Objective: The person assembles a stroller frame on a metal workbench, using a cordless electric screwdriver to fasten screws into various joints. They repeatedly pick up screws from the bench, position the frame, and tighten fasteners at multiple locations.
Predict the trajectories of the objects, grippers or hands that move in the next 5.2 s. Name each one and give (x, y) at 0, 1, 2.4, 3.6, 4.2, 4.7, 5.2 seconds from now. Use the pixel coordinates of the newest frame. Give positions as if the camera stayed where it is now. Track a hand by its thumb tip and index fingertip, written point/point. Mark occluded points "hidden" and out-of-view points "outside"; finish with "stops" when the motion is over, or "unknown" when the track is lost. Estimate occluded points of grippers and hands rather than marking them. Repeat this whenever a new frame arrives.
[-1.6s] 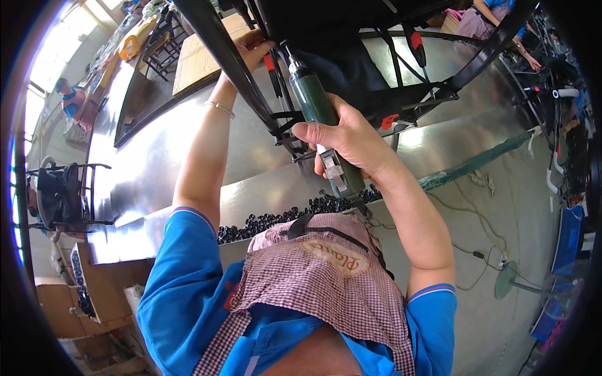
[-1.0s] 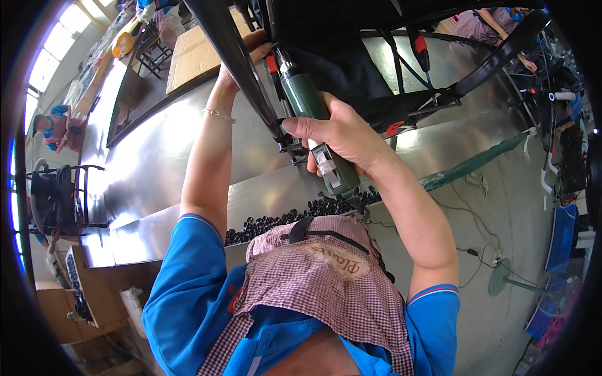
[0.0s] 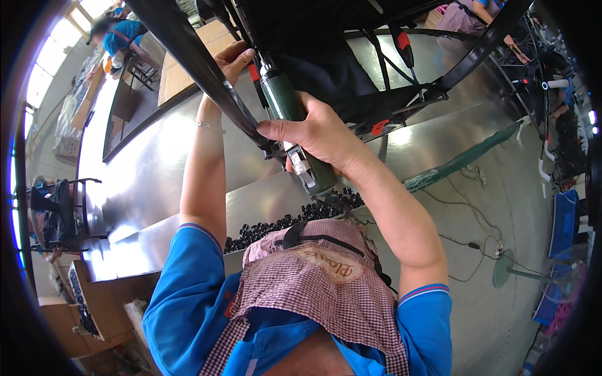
green electric screwdriver: (293, 124) (290, 119) (404, 216) (430, 210) (452, 197) (450, 191) (459, 171)
black stroller frame with fabric seat: (325, 52) (325, 48) (326, 100) (326, 100) (316, 46) (304, 49) (298, 53)
small black clip with screw: hidden hidden (310, 196) (381, 154) (433, 124) (429, 121) (440, 94)
left hand: (251, 51)/(248, 44) (250, 49)/(249, 43) (308, 198)/(305, 195) (380, 139)/(378, 146) (387, 38)/(391, 26) (380, 23)/(372, 26) (386, 22)/(378, 28)
right hand: (260, 129)/(282, 114) (253, 115)/(276, 108) (405, 256)/(397, 196) (444, 252)/(412, 191) (457, 239)/(438, 180) (457, 229)/(434, 174) (467, 203)/(444, 158)

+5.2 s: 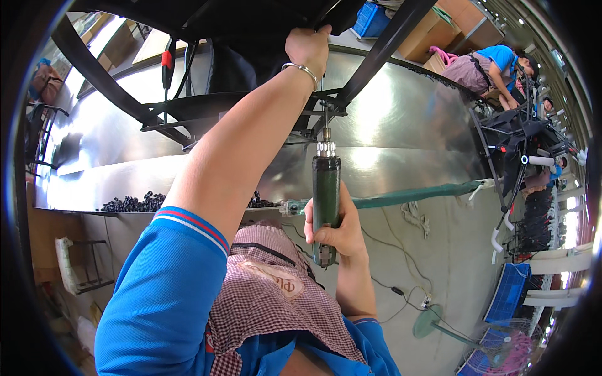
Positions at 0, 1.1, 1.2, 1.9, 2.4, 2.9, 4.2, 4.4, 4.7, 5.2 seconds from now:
green electric screwdriver: (326, 199) (320, 104) (320, 100) (320, 93) (320, 91) (309, 87) (367, 127) (362, 125) (378, 130) (390, 134)
black stroller frame with fabric seat: (240, 47) (244, 47) (245, 46) (246, 46) (247, 48) (248, 46) (248, 33) (233, 33) (224, 31) (208, 33)
left hand: (326, 29)/(316, 35) (309, 26)/(306, 23) (308, 27)/(305, 25) (307, 28)/(307, 25) (310, 27)/(307, 25) (311, 26)/(307, 26) (120, 79)/(129, 61) (98, 90)/(134, 66) (111, 84)/(148, 71) (145, 83)/(146, 67)
right hand: (315, 239)/(319, 181) (315, 82)/(313, 93) (315, 76)/(312, 88) (318, 68)/(314, 81) (313, 70)/(313, 79) (286, 64)/(303, 75) (395, 94)/(379, 87) (390, 90)/(365, 85) (401, 91)/(375, 92) (411, 95)/(387, 96)

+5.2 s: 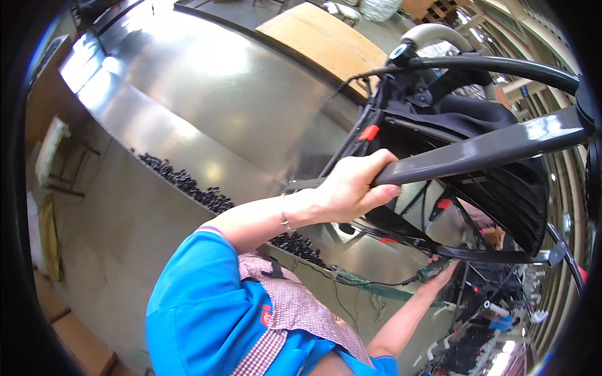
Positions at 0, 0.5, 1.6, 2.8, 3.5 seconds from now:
green electric screwdriver: (434, 269) (426, 257) (247, 116) (317, 198) (323, 221)
black stroller frame with fabric seat: (428, 169) (412, 163) outside (168, 13) (135, 31)
left hand: (392, 190)/(396, 168) (347, 115)/(351, 124) (243, 75)/(247, 63) (120, 31)/(119, 33) (107, 28)/(111, 27)
right hand: (460, 256)/(446, 245) (453, 239)/(436, 226) (249, 104)/(250, 107) (319, 189)/(316, 194) (338, 209)/(327, 211)

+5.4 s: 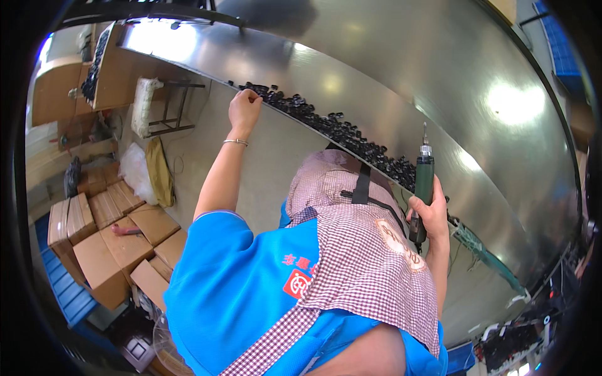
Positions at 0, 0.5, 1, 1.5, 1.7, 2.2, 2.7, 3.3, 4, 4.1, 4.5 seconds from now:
green electric screwdriver: (423, 190) (419, 182) (451, 205) (421, 248) (397, 249) (383, 250) (386, 251) (386, 251) (382, 223) (384, 220) (387, 203)
left hand: (263, 100)/(259, 99) (226, 81)/(221, 81) (263, 60)/(260, 58) (406, 158)/(411, 155) (416, 168)/(421, 167) (422, 182)/(422, 178) (428, 188)/(427, 185) (420, 182)/(426, 187) (319, 77)/(321, 74) (302, 82)/(302, 78) (307, 88)/(307, 87)
right hand: (412, 196)/(425, 170) (406, 185)/(421, 164) (437, 207)/(457, 185) (412, 245)/(429, 233) (389, 246)/(406, 235) (372, 246)/(391, 239) (378, 248)/(395, 240) (376, 248)/(395, 239) (361, 226)/(394, 208) (361, 224)/(395, 203) (362, 217)/(398, 185)

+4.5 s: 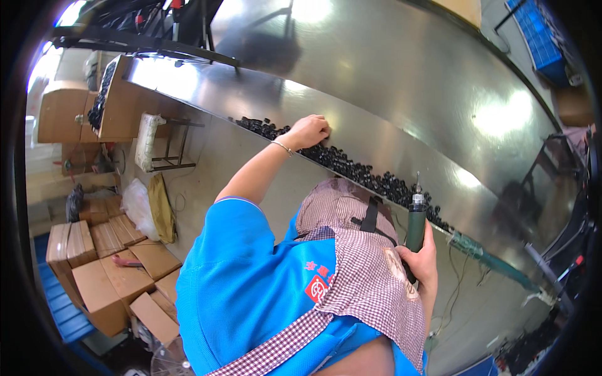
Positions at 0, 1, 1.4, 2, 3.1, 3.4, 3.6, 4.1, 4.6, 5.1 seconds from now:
green electric screwdriver: (415, 233) (397, 216) (437, 259) (466, 334) (529, 209) (529, 212) (529, 217) (528, 214) (529, 215) (504, 242)
black stroller frame with fabric seat: hidden (575, 246) (575, 246) (575, 230) (560, 122) (540, 96) (542, 101) (535, 94) (533, 86) (534, 93)
small black clip with screw: hidden (375, 133) (467, 186) (504, 327) (571, 151) (585, 168) (583, 181) (581, 190) (583, 185) (570, 157)
left hand: (328, 133)/(327, 132) (376, 129)/(372, 130) (479, 157)/(480, 154) (545, 300)/(552, 287) (466, 105)/(475, 98) (471, 7)/outside (515, 15)/(517, 13) (486, 13)/(485, 13) (486, 8)/(484, 9) (478, 15)/(477, 6)
right hand: (396, 248)/(422, 216) (381, 243)/(389, 194) (417, 288)/(436, 239) (467, 343)/(473, 323) (516, 210)/(538, 199) (523, 208)/(533, 202) (523, 208)/(536, 203) (526, 207)/(532, 202) (525, 210)/(532, 200) (525, 252)/(509, 206)

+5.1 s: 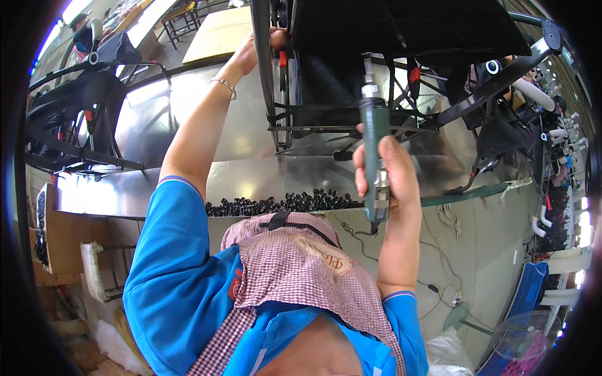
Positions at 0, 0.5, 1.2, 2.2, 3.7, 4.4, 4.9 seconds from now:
green electric screwdriver: (376, 150) (312, 129) (303, 109) (297, 107) (397, 219) (410, 219) (390, 220)
small black clip with screw: (367, 56) (297, 47) (294, 42) hidden hidden hidden hidden
small black clip with screw: hidden hidden hidden hidden hidden (328, 177) (356, 149)
left hand: (284, 38)/(285, 32) (297, 46)/(291, 31) (300, 46)/(298, 35) (290, 41)/(294, 37) (298, 187)/(295, 187) (324, 174)/(325, 177) (348, 143)/(356, 143)
right hand: (391, 135)/(363, 131) (300, 116)/(300, 116) (289, 89)/(293, 98) (278, 78)/(290, 91) (395, 241)/(387, 205) (410, 221)/(402, 204) (379, 256)/(382, 194)

